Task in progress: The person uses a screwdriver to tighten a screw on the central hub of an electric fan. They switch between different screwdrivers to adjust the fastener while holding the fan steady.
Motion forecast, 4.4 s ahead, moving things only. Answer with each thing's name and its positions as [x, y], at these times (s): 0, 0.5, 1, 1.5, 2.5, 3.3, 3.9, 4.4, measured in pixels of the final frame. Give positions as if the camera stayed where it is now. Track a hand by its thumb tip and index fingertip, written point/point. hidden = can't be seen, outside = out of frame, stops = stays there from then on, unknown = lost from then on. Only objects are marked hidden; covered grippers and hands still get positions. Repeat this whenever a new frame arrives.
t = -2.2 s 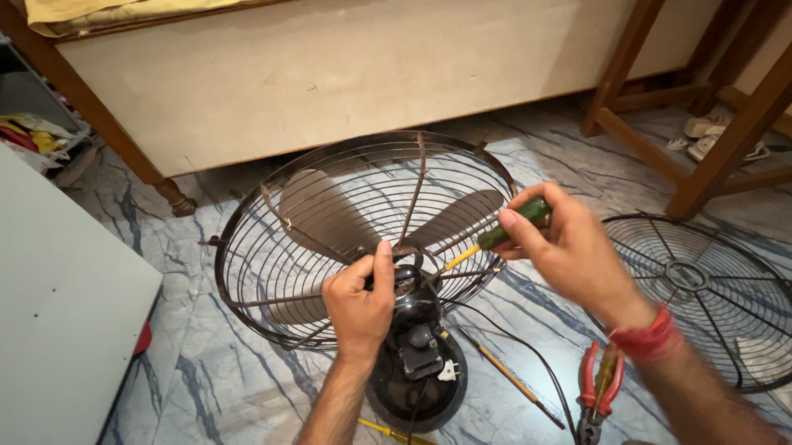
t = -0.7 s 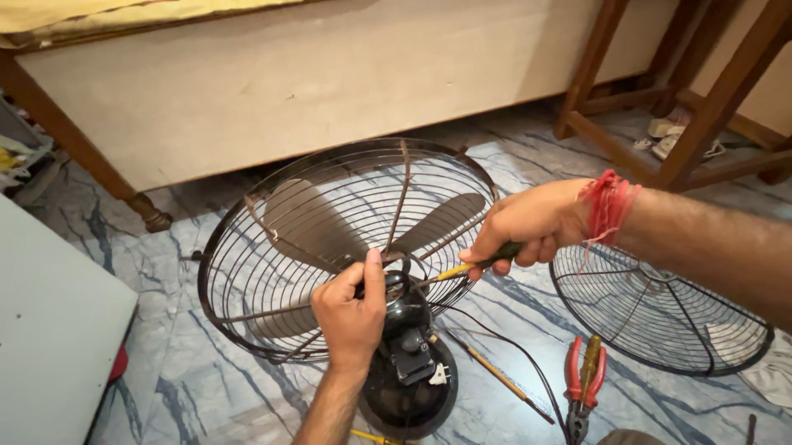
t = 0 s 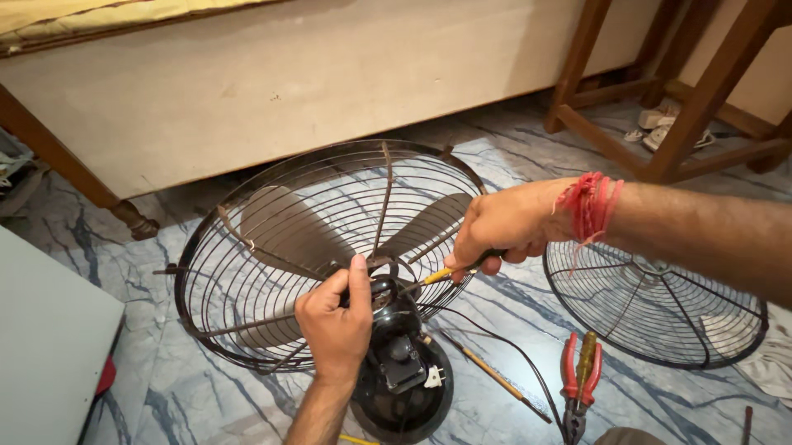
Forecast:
green-handled screwdriver with yellow shaft: [457, 268] [463, 268] [480, 275] [479, 276] [474, 284] [472, 278] [468, 273] [465, 273]
right hand: [452, 265]/[460, 284] [451, 266]/[477, 284] [477, 266]/[471, 265] [472, 289]/[466, 283] [476, 299]/[473, 286] [461, 292]/[460, 278] [463, 290]/[461, 276] [457, 272]/[490, 282]

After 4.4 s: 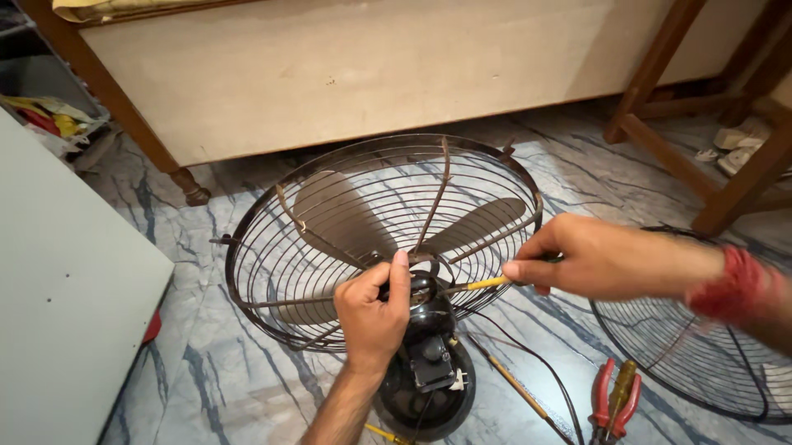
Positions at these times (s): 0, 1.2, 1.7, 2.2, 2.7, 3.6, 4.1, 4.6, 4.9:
green-handled screwdriver with yellow shaft: [510, 278] [499, 270] [518, 293] [539, 345] [588, 328] [501, 303] [489, 302] [482, 300] [467, 306]
black electric table fan: [403, 277] [398, 274] [398, 272] [405, 272] [404, 276] [398, 287] [394, 287] stops
left hand: [403, 256]/[399, 283] [404, 253]/[395, 284] [400, 253]/[398, 280] [412, 258]/[419, 254] [416, 245]/[403, 281] [397, 260]/[389, 290] stops
right hand: [501, 276]/[535, 292] [494, 287]/[500, 288] [529, 305]/[517, 300] [554, 360]/[532, 341] [597, 316]/[609, 300] [527, 302]/[567, 270] [513, 299]/[552, 270] [503, 296]/[537, 262] [523, 295]/[514, 268]

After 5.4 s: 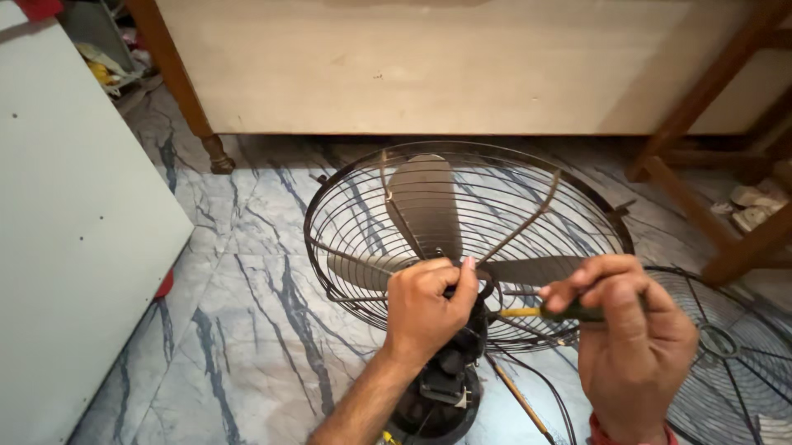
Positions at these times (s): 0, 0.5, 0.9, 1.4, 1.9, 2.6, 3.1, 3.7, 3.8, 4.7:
green-handled screwdriver with yellow shaft: [544, 311] [529, 301] [543, 290] [546, 295] [551, 312] [548, 307] [544, 307] [529, 276] [530, 279] [542, 300]
black electric table fan: [453, 282] [450, 275] [462, 270] [469, 280] [463, 274] [459, 273] [459, 275] stops
left hand: [471, 260]/[462, 286] [470, 259]/[453, 290] [483, 264]/[464, 287] [486, 277]/[465, 296] [481, 272]/[453, 299] [483, 275]/[452, 303] [481, 277]/[453, 303] [480, 277]/[457, 301] [480, 277]/[455, 302] [475, 275]/[460, 298]
right hand: [624, 284]/[586, 308] [638, 254]/[613, 244] [645, 237]/[578, 219] [691, 231]/[586, 235] [714, 260]/[654, 326] [634, 315]/[636, 346] [637, 314]/[645, 351] [610, 251]/[562, 242] [583, 256]/[564, 240] [583, 291]/[587, 272]

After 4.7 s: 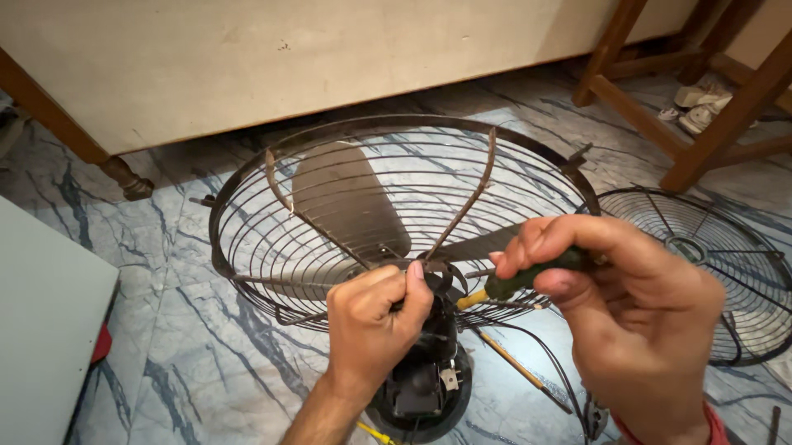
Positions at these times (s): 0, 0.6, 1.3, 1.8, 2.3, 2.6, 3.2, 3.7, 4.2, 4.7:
green-handled screwdriver with yellow shaft: [494, 290] [510, 290] [550, 286] [555, 288] [545, 289] [559, 276] [541, 300] [536, 316] [528, 320] [539, 310]
black electric table fan: [403, 276] [405, 279] [408, 279] [411, 280] [416, 278] [414, 275] [418, 279] [419, 279] [415, 276] [411, 282]
right hand: [539, 269]/[540, 245] [547, 281]/[542, 233] [603, 261]/[613, 233] [607, 268]/[620, 246] [591, 263]/[606, 244] [613, 258]/[626, 244] [561, 310]/[559, 297] [535, 319]/[526, 304] [536, 317]/[526, 328] [535, 312]/[545, 331]

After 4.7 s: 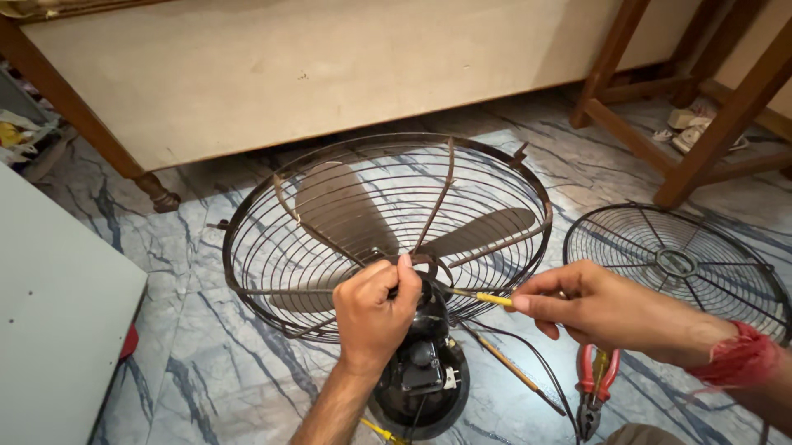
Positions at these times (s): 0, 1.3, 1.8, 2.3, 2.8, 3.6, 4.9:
green-handled screwdriver with yellow shaft: [515, 303] [510, 301] [496, 285] [492, 286] [492, 288] [474, 282] [481, 277]
right hand: [510, 304]/[521, 322] [501, 295]/[514, 327] [494, 282]/[505, 314] [506, 295]/[531, 303] [487, 291]/[516, 326] [475, 289]/[537, 299] [504, 281]/[528, 262]

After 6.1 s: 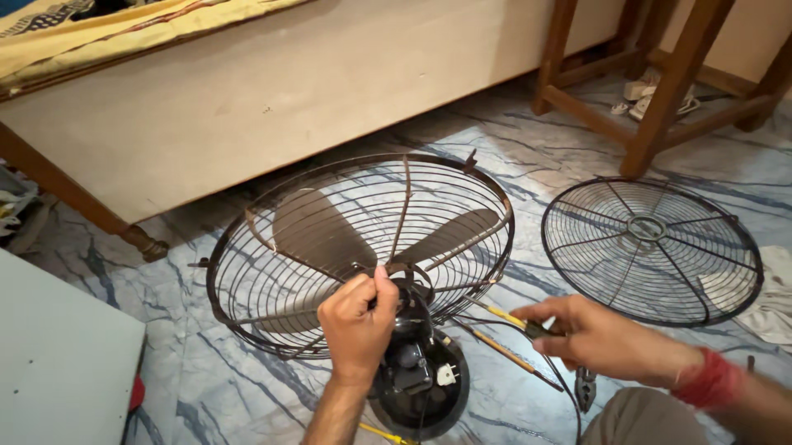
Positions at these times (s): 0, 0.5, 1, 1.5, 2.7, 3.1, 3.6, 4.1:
green-handled screwdriver with yellow shaft: [527, 326] [507, 250] [488, 253] [481, 266] [475, 261] [470, 257] [462, 256] [461, 262]
right hand: [523, 347]/[502, 321] [520, 230]/[530, 205] [511, 241]/[538, 199] [502, 256]/[521, 221] [492, 241]/[499, 204] [488, 234]/[489, 208] [478, 225]/[481, 188] [469, 241]/[476, 208]

